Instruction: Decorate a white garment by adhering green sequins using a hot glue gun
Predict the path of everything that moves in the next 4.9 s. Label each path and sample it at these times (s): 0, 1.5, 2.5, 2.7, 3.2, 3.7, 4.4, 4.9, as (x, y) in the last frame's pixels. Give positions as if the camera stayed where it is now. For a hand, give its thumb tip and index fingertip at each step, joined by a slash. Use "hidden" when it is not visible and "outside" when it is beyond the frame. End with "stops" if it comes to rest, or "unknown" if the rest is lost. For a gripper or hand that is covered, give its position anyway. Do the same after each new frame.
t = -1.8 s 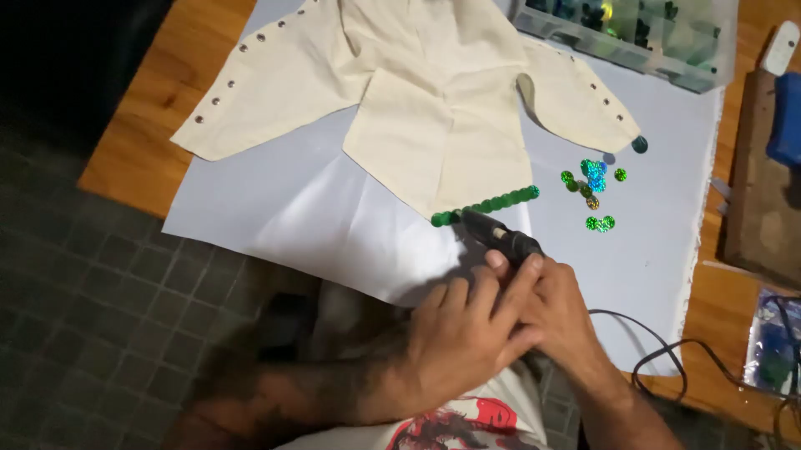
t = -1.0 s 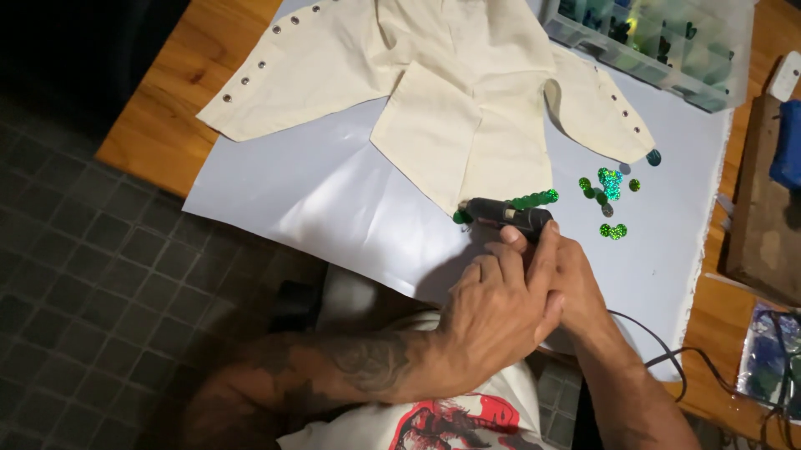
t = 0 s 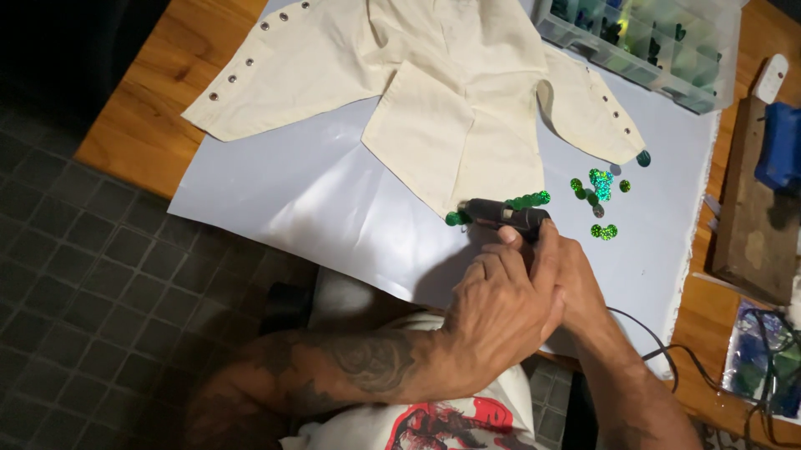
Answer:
black hot glue gun: (513, 219) (534, 209) (515, 214) (513, 211) (538, 207) (547, 204) (553, 204) (689, 230)
left hand: (560, 285)/(545, 219) (572, 279)/(569, 212) (562, 279)/(550, 215) (561, 277)/(545, 209) (581, 276)/(574, 210) (579, 273)/(577, 206) (584, 277)/(577, 211) (448, 163)/(458, 124)
right hand: (506, 240)/(504, 254) (527, 233)/(537, 249) (519, 249)/(547, 262) (501, 226)/(508, 251) (530, 233)/(556, 250) (537, 230)/(564, 249) (535, 220)/(545, 250) (674, 252)/(695, 236)

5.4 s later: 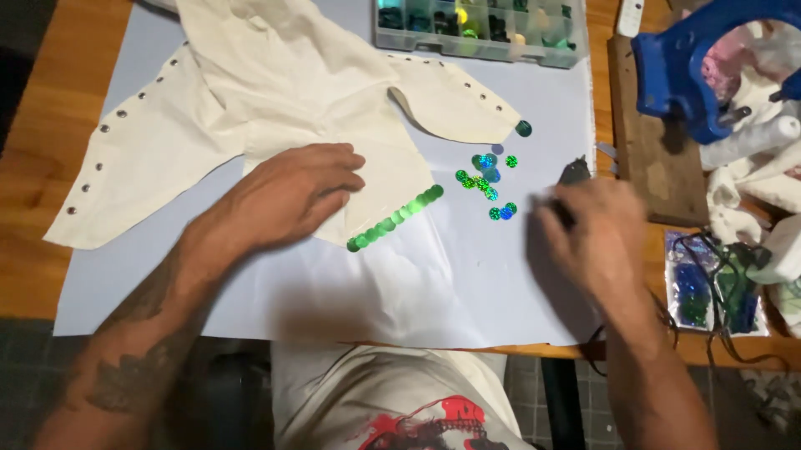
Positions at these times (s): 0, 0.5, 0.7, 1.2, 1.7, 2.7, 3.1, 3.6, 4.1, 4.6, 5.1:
black hot glue gun: (574, 181) (567, 199) stops
green glitter sequin: (496, 214) (490, 204) (439, 205) (377, 207) (361, 220) (353, 229) stops
left hand: (342, 197)/(359, 188) (358, 176)/(368, 169) (405, 194)/(407, 193) (360, 208)/(366, 217) (346, 214)/(349, 223) (322, 236)/(336, 236) (319, 239)/(342, 236) (297, 243)/(335, 239) (310, 234)/(343, 234) (312, 233)/(351, 230) (302, 230)/(344, 220)
right hand: (541, 214)/(551, 191) (489, 223)/(498, 214) (433, 209)/(436, 200) (382, 210)/(383, 210) (368, 217)/(370, 216) (365, 228)/(377, 237) (362, 224)/(373, 229) (489, 191)/(488, 194) (537, 212)/(529, 201) (502, 201)/(503, 185) (464, 178)/(469, 168)

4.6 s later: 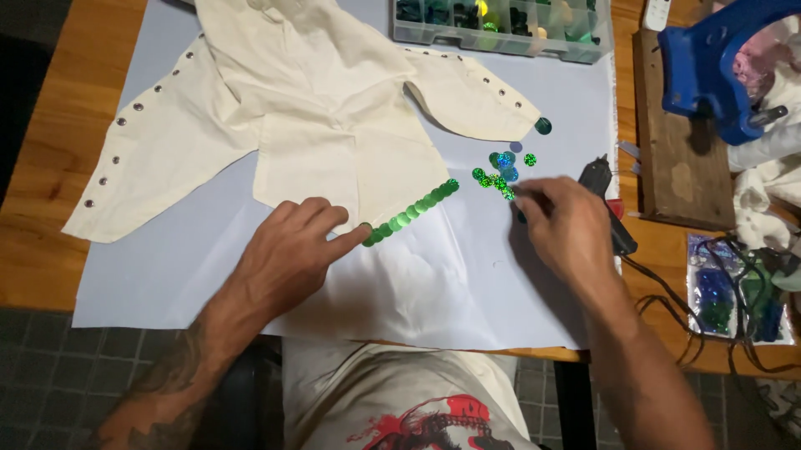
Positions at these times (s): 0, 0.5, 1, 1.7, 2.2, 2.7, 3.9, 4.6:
green glitter sequin: (479, 174) (476, 169) (476, 170) (376, 219) (377, 211) (374, 224) stops
left hand: (326, 231)/(365, 229) (315, 229)/(358, 219) (328, 236)/(361, 237) (362, 226)/(360, 218) (360, 215)/(370, 216) (345, 221)/(358, 217) (348, 235)/(371, 231) (331, 233)/(367, 231)
right hand: (519, 202)/(520, 186) (480, 177)/(485, 167) (480, 175)/(485, 166) (374, 220)/(375, 218) (378, 218)/(381, 208) (380, 218)/(386, 223) (425, 188)/(427, 185) (501, 201)/(517, 179)

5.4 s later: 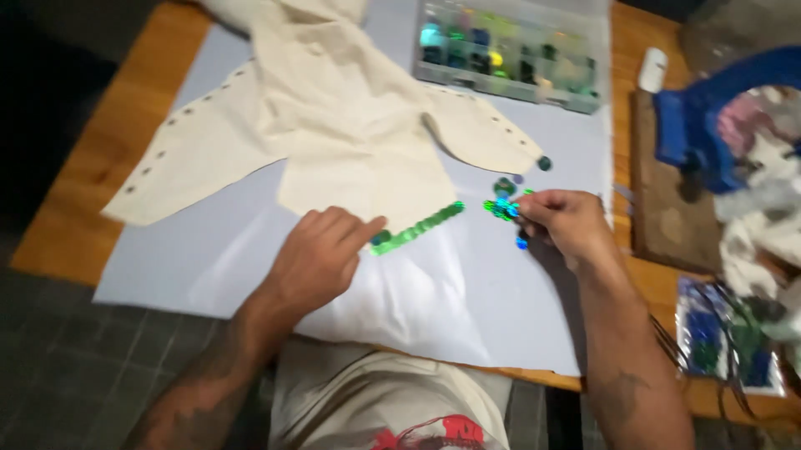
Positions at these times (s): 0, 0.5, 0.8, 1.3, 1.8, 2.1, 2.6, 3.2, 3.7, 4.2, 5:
blue-green holographic sequin: (514, 209) (491, 206) (427, 239) (395, 226) (395, 225) (398, 225) (401, 225) (406, 219) (404, 213) (396, 232) (393, 234)
left hand: (354, 242)/(386, 222) (349, 238)/(382, 217) (363, 236)/(385, 222) (385, 228)/(388, 230) (384, 225)/(385, 229) (384, 228)/(391, 229) (387, 228)/(394, 229) (396, 224)/(403, 222) (396, 225)/(405, 223) (354, 222)/(367, 217) (356, 238)/(386, 239)
right hand: (520, 207)/(519, 206) (498, 216)/(497, 213) (431, 235)/(431, 234) (402, 223)/(401, 224) (401, 226)/(400, 223) (403, 224)/(402, 224) (408, 227)/(406, 230) (415, 221)/(415, 218) (414, 217)/(413, 217) (405, 234)/(408, 240) (402, 234)/(411, 243)

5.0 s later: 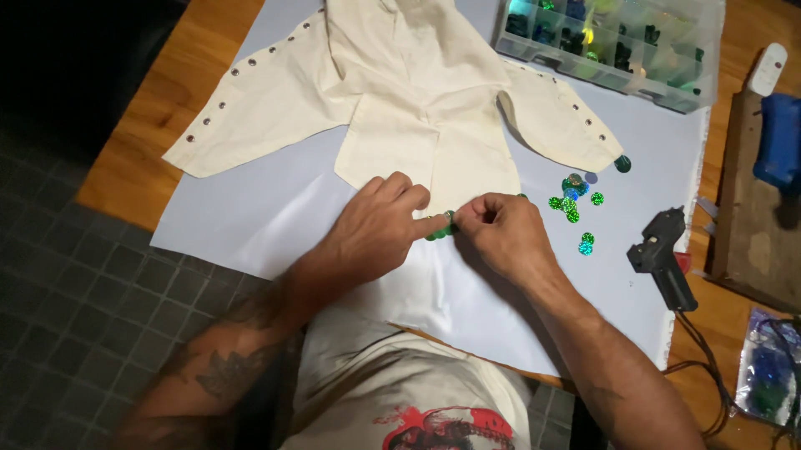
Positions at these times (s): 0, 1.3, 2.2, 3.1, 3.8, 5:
blue-green holographic sequin: hidden (569, 205) (561, 202) (468, 207) (460, 213) (461, 212)
left hand: (411, 217)/(442, 222) (404, 220)/(443, 220) (435, 210)/(459, 192) (446, 195)/(446, 199) (429, 217)/(453, 223) (428, 211)/(459, 224)
right hand: (460, 220)/(467, 230) (573, 217)/(584, 204) (574, 199)/(572, 200) (482, 207)/(481, 213) (469, 215)/(473, 225) (604, 244)/(602, 232)

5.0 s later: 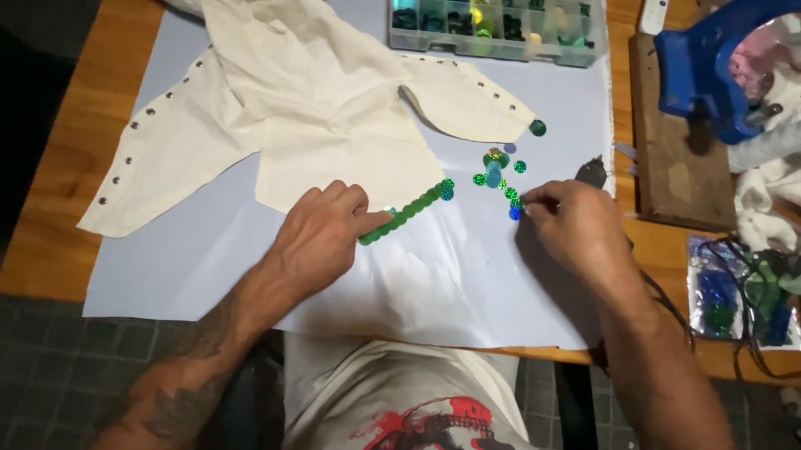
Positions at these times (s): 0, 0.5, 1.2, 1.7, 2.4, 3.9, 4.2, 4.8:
green glitter sequin: (516, 202) (508, 199) (412, 199) (397, 190) (403, 184) (397, 204) stops
left hand: (353, 218)/(388, 223) (339, 225)/(378, 198) (406, 210)/(408, 198) (388, 198)/(394, 202) (393, 190)/(397, 192) (355, 210)/(382, 205) (356, 210)/(383, 202) (367, 212)/(388, 218)
right hand: (531, 209)/(528, 199) (510, 198)/(514, 187) (423, 208)/(424, 197) (405, 189)/(405, 188) (410, 183)/(413, 184) (404, 208)/(414, 209) stops

